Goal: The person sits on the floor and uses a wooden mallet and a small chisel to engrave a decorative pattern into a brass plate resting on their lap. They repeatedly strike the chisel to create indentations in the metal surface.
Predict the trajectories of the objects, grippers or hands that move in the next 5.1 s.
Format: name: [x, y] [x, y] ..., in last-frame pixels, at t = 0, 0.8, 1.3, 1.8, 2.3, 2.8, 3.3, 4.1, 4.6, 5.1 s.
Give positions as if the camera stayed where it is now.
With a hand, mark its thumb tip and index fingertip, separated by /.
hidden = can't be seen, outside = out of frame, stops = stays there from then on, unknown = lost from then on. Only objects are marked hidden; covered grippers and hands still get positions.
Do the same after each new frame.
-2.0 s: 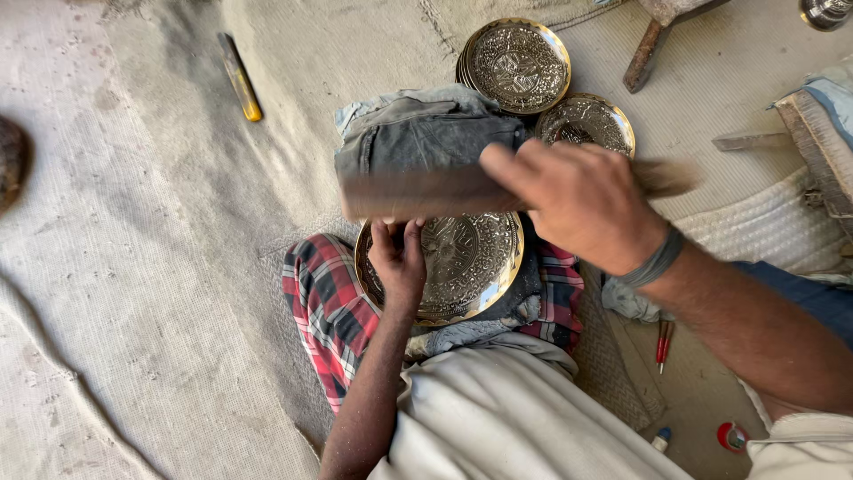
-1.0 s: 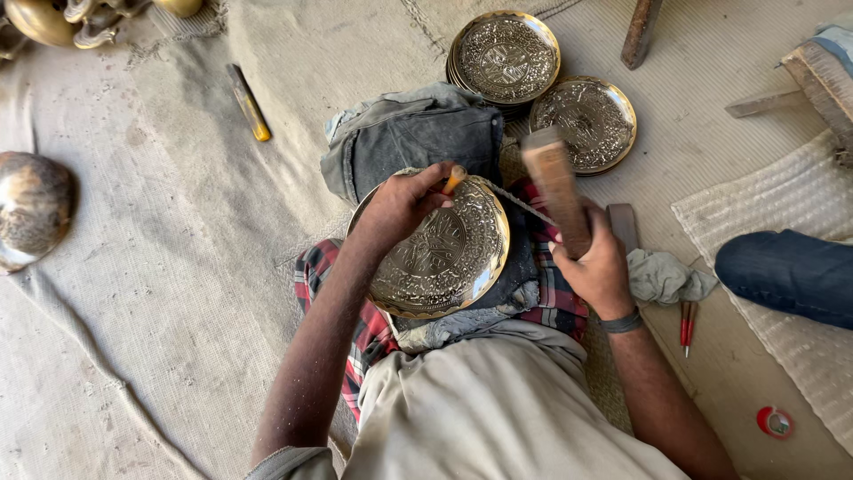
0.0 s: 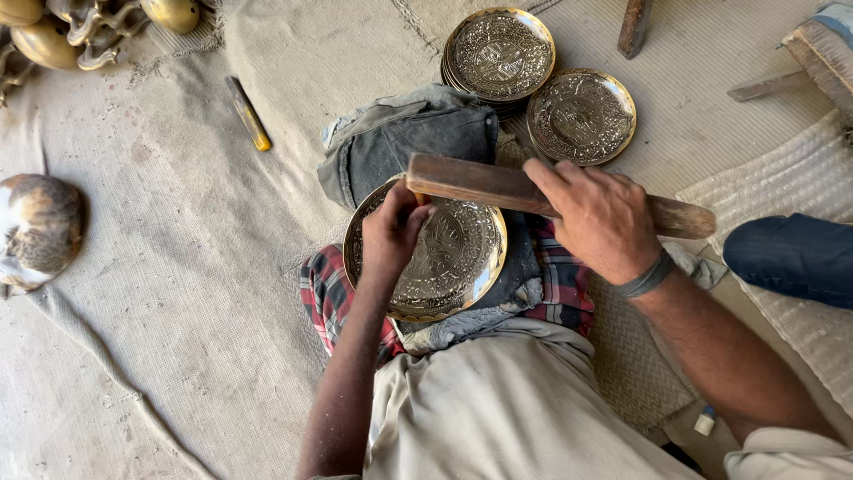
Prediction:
wooden mallet stick: [560, 196] [550, 203] [543, 181] [538, 176] [547, 142] [535, 160] [536, 188] [550, 169] [566, 222] [552, 213]
small chisel with orange and red handle: [420, 200] [427, 198] [424, 199] [420, 199] [421, 199] [423, 200] [425, 204] [422, 206] [426, 192] [389, 212]
left hand: [433, 209]/[414, 182] [436, 213]/[424, 178] [432, 214]/[420, 185] [431, 212]/[420, 185] [429, 214]/[420, 187] [431, 216]/[421, 188] [434, 217]/[423, 187] [432, 222]/[420, 191] [435, 211]/[420, 176] [408, 222]/[386, 201]
right hand: [549, 210]/[536, 153] [555, 230]/[555, 168] [542, 202]/[531, 146] [548, 196]/[537, 140] [544, 200]/[543, 137] [539, 209]/[531, 144] [554, 203]/[537, 151] [539, 215]/[548, 163] [551, 267]/[570, 222] [527, 253]/[546, 220]

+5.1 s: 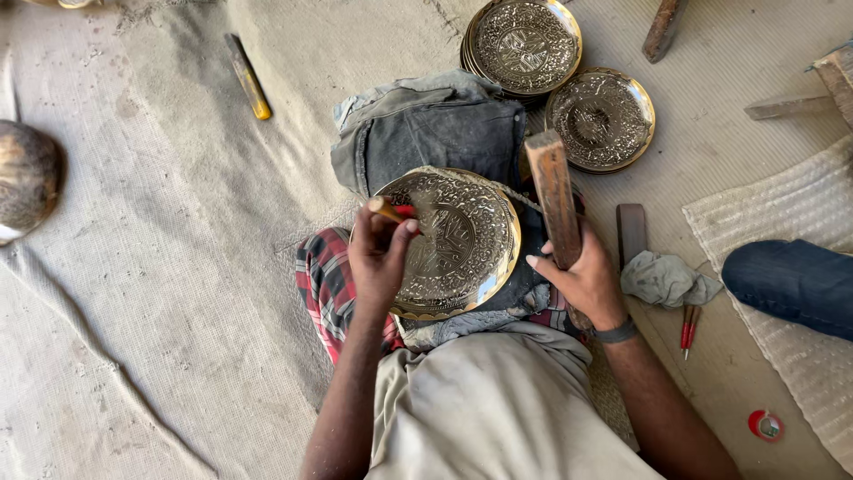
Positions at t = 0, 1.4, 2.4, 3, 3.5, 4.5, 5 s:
wooden mallet stick: [560, 220] [556, 237] [565, 219] [552, 233] [535, 223] [575, 230] [549, 209]
small chisel with orange and red handle: [392, 212] [443, 210] [445, 214] [427, 218] [301, 301] [279, 298] [427, 204]
left hand: [412, 223]/[389, 200] [454, 231]/[443, 196] [450, 233]/[446, 197] [435, 231]/[426, 201] [316, 300]/[295, 282] [292, 304]/[274, 288] [442, 227]/[425, 188]
right hand: [531, 261]/[554, 227] [547, 271]/[569, 216] [568, 245]/[576, 195] [564, 264]/[570, 212] [524, 225]/[497, 210] [571, 236]/[532, 224] [540, 248]/[561, 196]

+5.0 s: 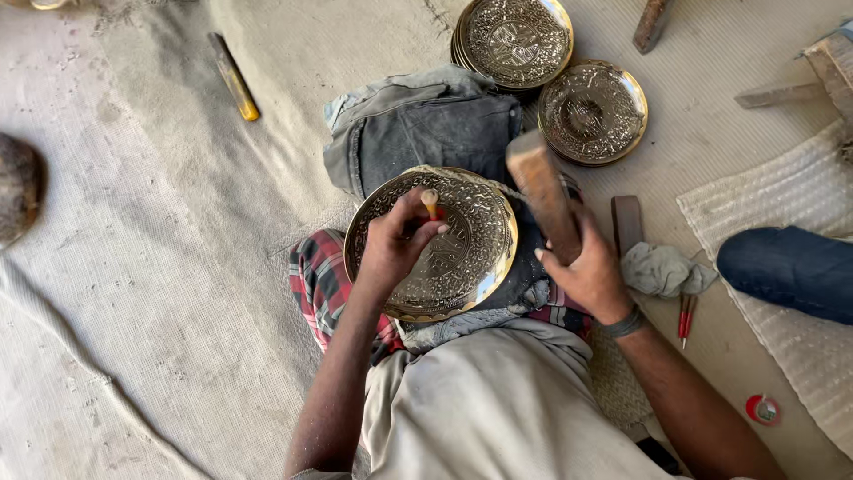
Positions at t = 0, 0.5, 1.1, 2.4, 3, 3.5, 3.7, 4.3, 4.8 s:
wooden mallet stick: [553, 213] [539, 228] [556, 222] [556, 247] [557, 216] [569, 201] [570, 201] [581, 193] [590, 197]
small chisel with orange and red handle: [431, 207] [450, 221] [450, 216] [453, 221] [446, 211] [448, 214] stops
left hand: [445, 230]/[429, 190] [453, 239]/[449, 201] stops
right hand: [543, 253]/[565, 200] [551, 256]/[554, 203] [567, 253]/[576, 200] [564, 276]/[575, 222] [555, 252]/[570, 203] [568, 247]/[578, 193] [562, 254]/[576, 205] [565, 250]/[573, 198] [568, 255]/[580, 212]

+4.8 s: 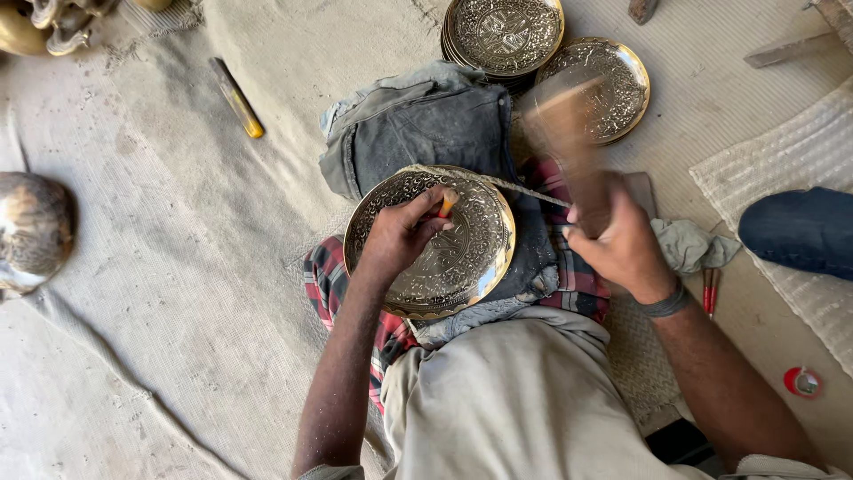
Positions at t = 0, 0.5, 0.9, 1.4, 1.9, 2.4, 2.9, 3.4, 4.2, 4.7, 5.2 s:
wooden mallet stick: [581, 173] [564, 221] [580, 183] [588, 184] [548, 220] [541, 204] [510, 174] [520, 176] [576, 186] [524, 181] [584, 186]
small chisel with orange and red handle: [445, 207] [444, 209] [446, 208] [446, 208] [442, 208] [415, 205] [413, 204] [411, 205] [412, 211] [414, 207] hidden
left hand: [449, 228]/[444, 189] [448, 227]/[444, 189] [451, 227]/[447, 187] [451, 228]/[450, 187] [440, 222]/[437, 186] [433, 218]/[408, 195] [431, 214]/[401, 193] [430, 213]/[402, 193] [432, 213]/[410, 189] [433, 213]/[414, 189] [437, 213]/[422, 196]
right hand: [565, 235]/[572, 190] [565, 240]/[567, 195] [559, 234]/[573, 192] [560, 239]/[569, 198] [565, 252]/[570, 195] [558, 240]/[557, 182] [526, 202]/[515, 138] [554, 187]/[518, 135] [558, 190]/[524, 144] [547, 197]/[522, 145] [562, 198]/[526, 146]

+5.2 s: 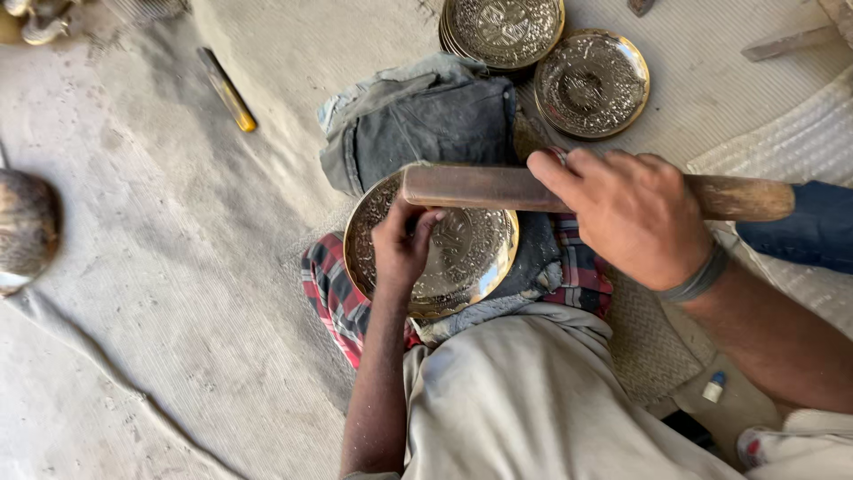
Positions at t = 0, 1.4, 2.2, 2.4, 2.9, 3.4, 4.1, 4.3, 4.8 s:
wooden mallet stick: [593, 192] [531, 146] [552, 180] [533, 151] [554, 182] [557, 157] [548, 170] [540, 181] [551, 144]
left hand: [437, 214]/[423, 196] [438, 217]/[415, 183] stops
right hand: [569, 203]/[538, 150] [562, 195]/[528, 138] [560, 194]/[535, 133] [563, 197]/[540, 143] [560, 201]/[537, 138] [560, 210]/[560, 137] [559, 191]/[535, 124] [560, 202]/[537, 142] [562, 203]/[548, 137]

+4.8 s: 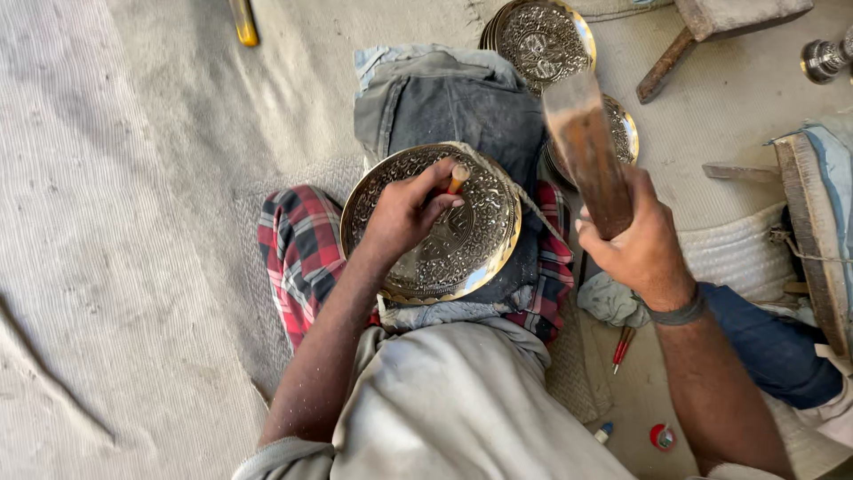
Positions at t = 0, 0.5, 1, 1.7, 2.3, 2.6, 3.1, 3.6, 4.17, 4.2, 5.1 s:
wooden mallet stick: [597, 173] [594, 213] [580, 199] [586, 183] [609, 175] [585, 222] [564, 211] [588, 210] [581, 183] [588, 215] [571, 187]
right hand: [584, 228]/[599, 166] [584, 232]/[596, 170] [586, 232]/[606, 168] [587, 231]/[613, 167] [575, 231]/[601, 172] [576, 239]/[594, 180] [573, 236]/[587, 179] [582, 229]/[593, 176] [583, 232]/[599, 175] [583, 234]/[598, 176] [584, 220]/[591, 172]

